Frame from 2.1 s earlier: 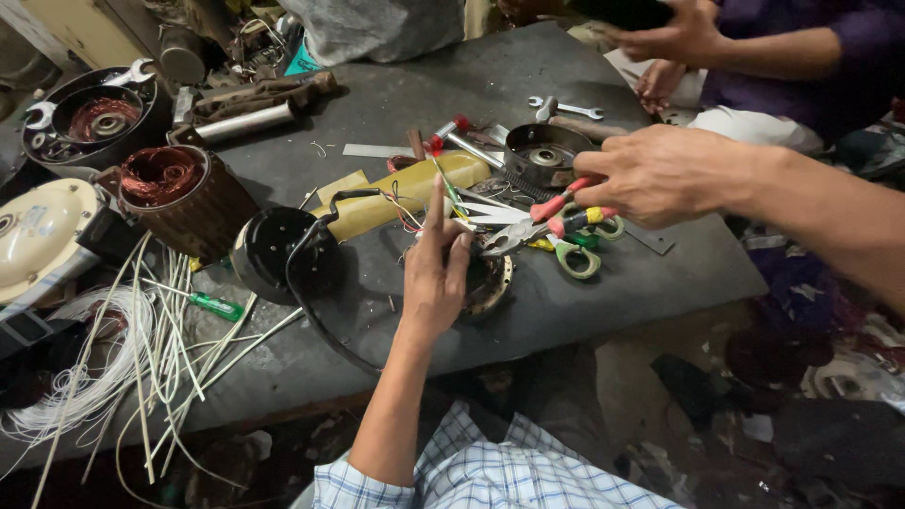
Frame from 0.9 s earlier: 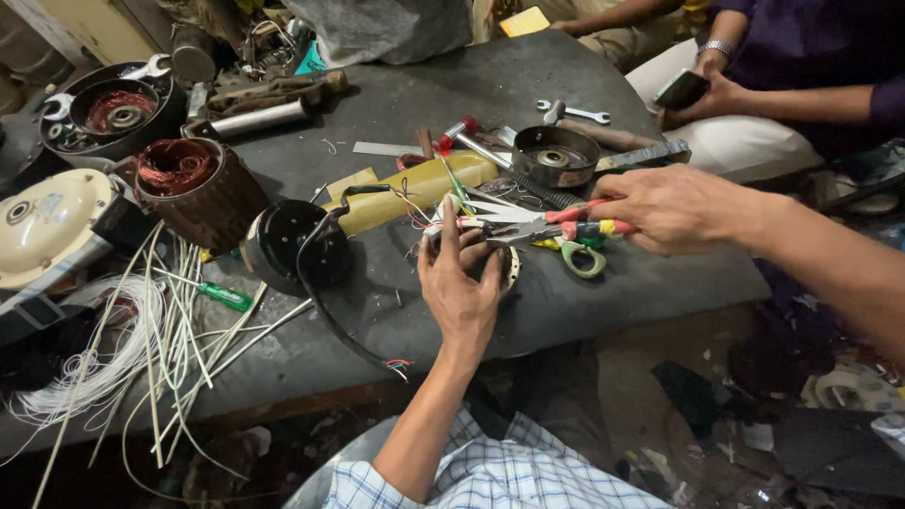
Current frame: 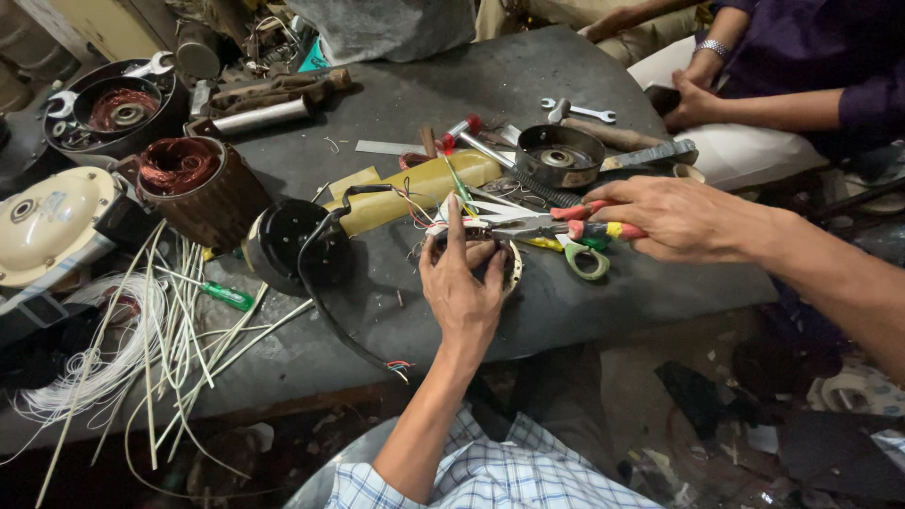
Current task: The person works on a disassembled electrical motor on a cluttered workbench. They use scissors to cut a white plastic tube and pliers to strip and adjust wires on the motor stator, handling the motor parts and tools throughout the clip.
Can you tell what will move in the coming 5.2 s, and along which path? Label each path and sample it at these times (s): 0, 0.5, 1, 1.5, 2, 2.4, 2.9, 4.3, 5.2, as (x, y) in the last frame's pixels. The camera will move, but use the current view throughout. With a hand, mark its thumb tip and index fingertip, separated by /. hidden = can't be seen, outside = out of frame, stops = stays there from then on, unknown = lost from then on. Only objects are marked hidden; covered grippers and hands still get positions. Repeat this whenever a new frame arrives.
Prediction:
red-handled pliers: (563, 223) (565, 224) (575, 236) (563, 233) (548, 236) (547, 236) (546, 241) (543, 249) (530, 250)
left hand: (502, 252)/(448, 198) (502, 253)/(448, 196) (485, 258)/(471, 200) (476, 263)/(471, 197) (478, 260)/(469, 196) (478, 260)/(467, 197) (476, 263)/(461, 196) (460, 267)/(428, 198) (460, 263)/(425, 201)
right hand: (620, 234)/(577, 221) (621, 239)/(568, 226) (636, 254)/(607, 225) (627, 234)/(601, 208) (619, 235)/(595, 210) (613, 237)/(587, 207) (617, 241)/(597, 220) (623, 251)/(598, 232) (612, 257)/(579, 232)

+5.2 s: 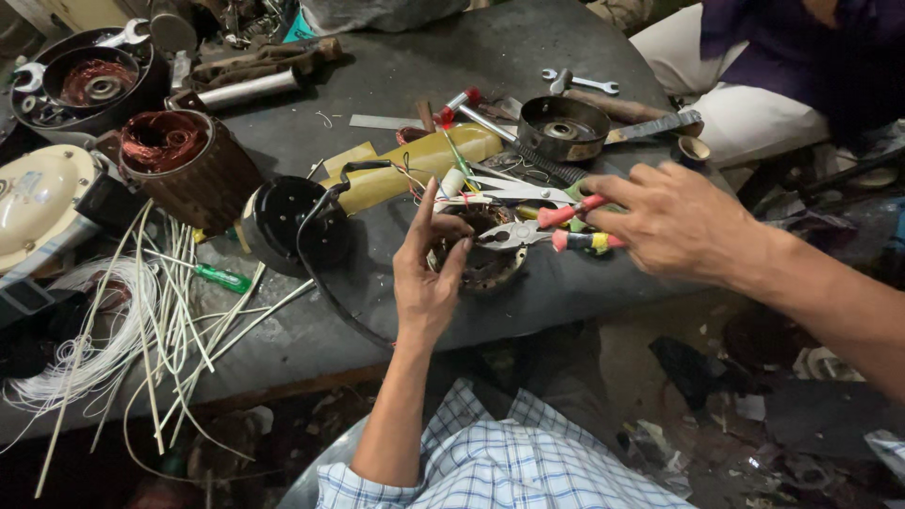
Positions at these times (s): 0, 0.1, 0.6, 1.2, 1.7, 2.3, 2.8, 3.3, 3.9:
red-handled pliers: (549, 230) (549, 230) (552, 227) (560, 223) (566, 224) (567, 195) (551, 187) stops
left hand: (469, 244)/(433, 180) (469, 243)/(433, 180) (474, 248)/(426, 183) (502, 239)/(445, 178) (502, 239)/(443, 175) (487, 229)/(409, 179) (448, 225)/(370, 181) (461, 243)/(431, 177) (519, 234)/(505, 150)
right hand: (627, 237)/(592, 212) (626, 236)/(584, 206) (622, 239)/(594, 221) (625, 243)/(577, 217) (621, 254)/(575, 236) (580, 222)/(575, 192) (546, 229)/(537, 200) (519, 236)/(509, 218) (537, 223)/(531, 207)

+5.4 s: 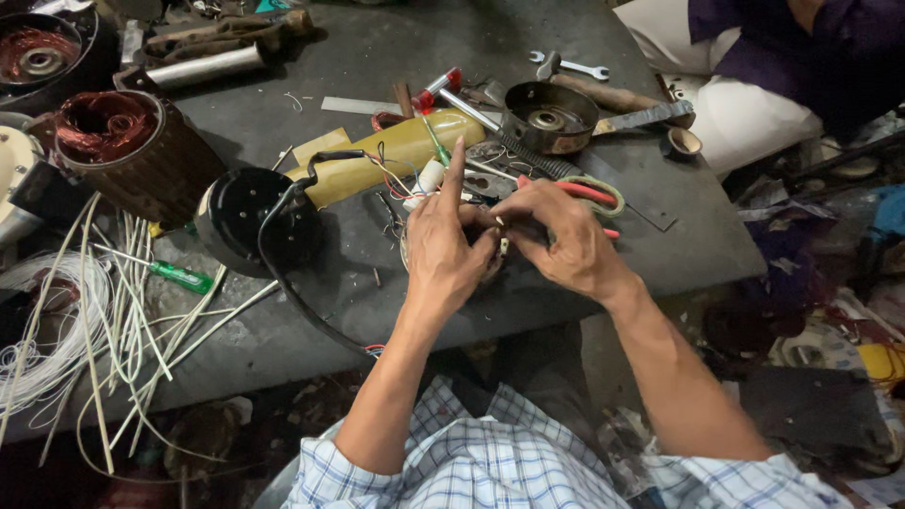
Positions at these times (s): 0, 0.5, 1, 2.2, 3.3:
small motor stator with lead wires: (464, 243) (458, 247) (468, 264) (469, 258) (465, 256)
left hand: (494, 234)/(454, 138) (487, 238)/(461, 142) (498, 244)/(474, 152) (494, 242)/(477, 149) (491, 245)/(465, 145)
right hand: (512, 237)/(501, 210) (507, 243)/(494, 225) (518, 257)/(508, 242) (517, 253)/(506, 235) (511, 246)/(489, 232)

